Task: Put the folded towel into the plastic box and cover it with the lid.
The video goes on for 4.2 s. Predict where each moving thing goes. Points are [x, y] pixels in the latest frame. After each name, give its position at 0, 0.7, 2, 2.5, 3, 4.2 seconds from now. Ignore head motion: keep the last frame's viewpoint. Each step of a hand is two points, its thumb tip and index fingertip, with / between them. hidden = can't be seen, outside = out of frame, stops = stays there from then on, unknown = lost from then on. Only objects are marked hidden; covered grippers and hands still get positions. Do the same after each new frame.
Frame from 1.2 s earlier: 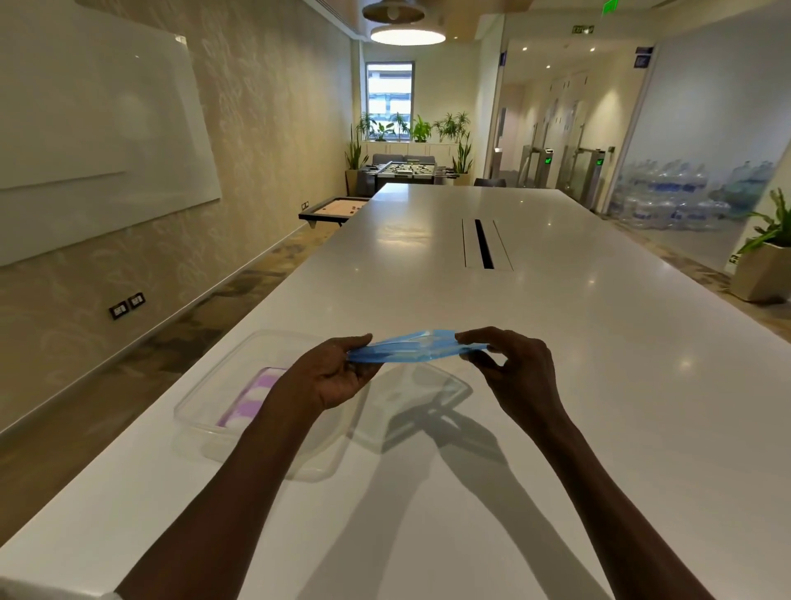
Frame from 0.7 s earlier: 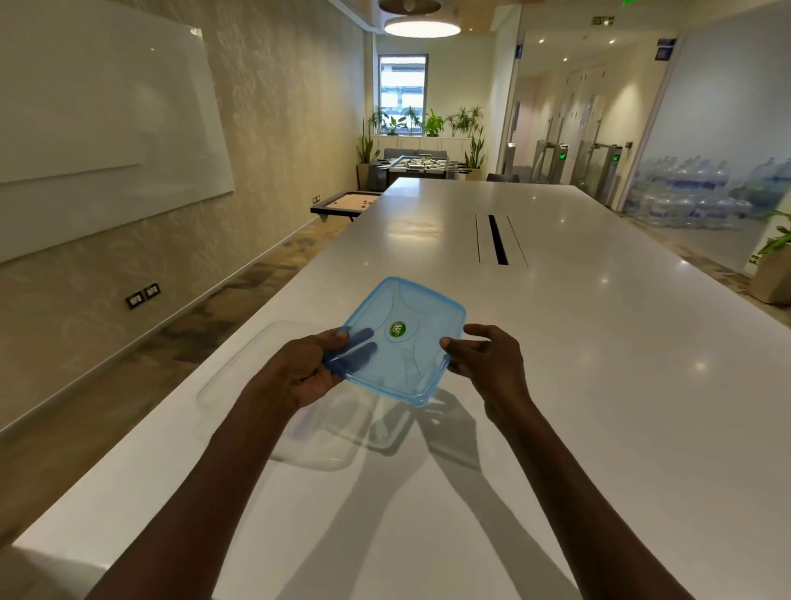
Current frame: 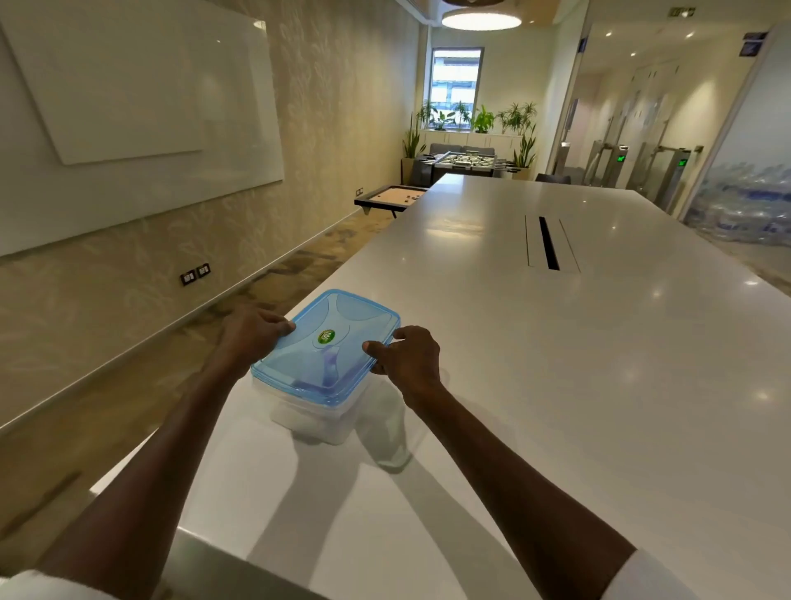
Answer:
left hand: [293, 322]/[291, 324] [288, 329]/[283, 330] [291, 322]/[285, 334] [330, 298]/[319, 313] [330, 306]/[321, 315] [327, 302]/[312, 321]
right hand: [365, 347]/[386, 338] [364, 351]/[381, 362] [353, 360]/[370, 352] [354, 359]/[370, 354] [353, 358]/[371, 354] [352, 365]/[384, 322]

